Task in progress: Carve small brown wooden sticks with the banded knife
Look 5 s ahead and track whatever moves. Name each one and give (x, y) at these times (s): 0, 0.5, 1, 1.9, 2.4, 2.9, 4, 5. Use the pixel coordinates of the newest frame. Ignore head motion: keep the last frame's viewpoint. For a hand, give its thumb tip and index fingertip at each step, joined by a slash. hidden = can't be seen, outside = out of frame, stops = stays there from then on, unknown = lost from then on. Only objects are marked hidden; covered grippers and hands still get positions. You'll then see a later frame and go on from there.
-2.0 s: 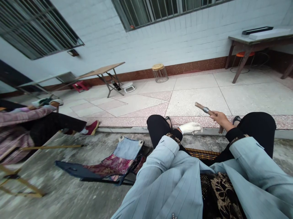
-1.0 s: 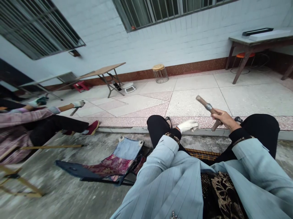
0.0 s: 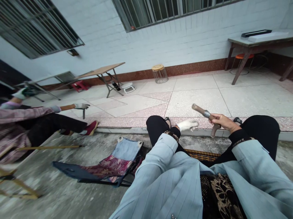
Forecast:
brown wooden-handled tool with a metal band: (208, 115) (208, 118) (205, 119) (204, 134) (211, 107) (202, 124) (200, 110) (202, 101)
left hand: (200, 123)/(200, 123) (202, 129)/(201, 133) (200, 123)/(200, 127) (200, 124)/(200, 123) (203, 126)/(200, 128) (196, 116)/(197, 116) (193, 100)/(193, 103) (193, 104)/(193, 106)
right hand: (210, 122)/(205, 118) (212, 123)/(209, 119) (210, 124)/(204, 119) (212, 137)/(207, 135) (212, 113)/(210, 108) (210, 126)/(205, 123) (207, 110)/(202, 111) (206, 104)/(205, 102)

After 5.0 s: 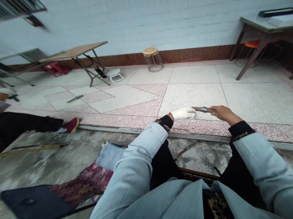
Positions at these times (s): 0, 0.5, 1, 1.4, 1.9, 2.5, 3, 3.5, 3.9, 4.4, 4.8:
brown wooden-handled tool with a metal band: (206, 109) (201, 104) (207, 96) (206, 112) (205, 100) (205, 109) (204, 107) (210, 101) (203, 127) (209, 100) (206, 108)
left hand: (195, 117)/(195, 119) (196, 109)/(197, 114) (199, 119)/(200, 121) (198, 119)/(196, 121) (195, 112)/(194, 116) (197, 117)/(196, 120) (198, 112)/(198, 117) (200, 118)/(198, 121) (195, 115)/(193, 118) (198, 118)/(196, 121) (197, 118)/(196, 120)
right hand: (211, 115)/(209, 111) (206, 111)/(200, 106) (208, 102)/(208, 99) (211, 115)/(209, 113) (208, 106)/(205, 106) (209, 113)/(211, 111) (206, 113)/(205, 114) (212, 105)/(213, 104) (209, 129)/(206, 128) (210, 106)/(210, 105) (209, 112)/(208, 111)

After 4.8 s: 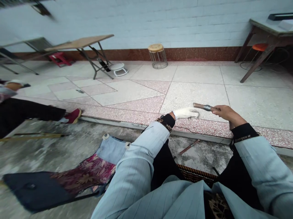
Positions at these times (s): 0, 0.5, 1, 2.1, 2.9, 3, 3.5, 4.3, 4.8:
brown wooden-handled tool with a metal band: (209, 108) (208, 108) (216, 98) (218, 97) (208, 111) (211, 102) (209, 116) (209, 108) (206, 123)
left hand: (200, 116)/(199, 119) (200, 110)/(199, 115) (203, 118)/(201, 121) (201, 113)/(199, 117) (200, 111)/(198, 116) (200, 111)/(199, 116) (203, 116)/(199, 119) stops
right hand: (212, 112)/(211, 111) (211, 114)/(208, 115) (215, 102)/(216, 104) (217, 101)/(217, 103) (211, 116)/(209, 117) (212, 107)/(213, 110) (213, 120)/(212, 118) (212, 112)/(211, 110) (213, 128)/(207, 126)

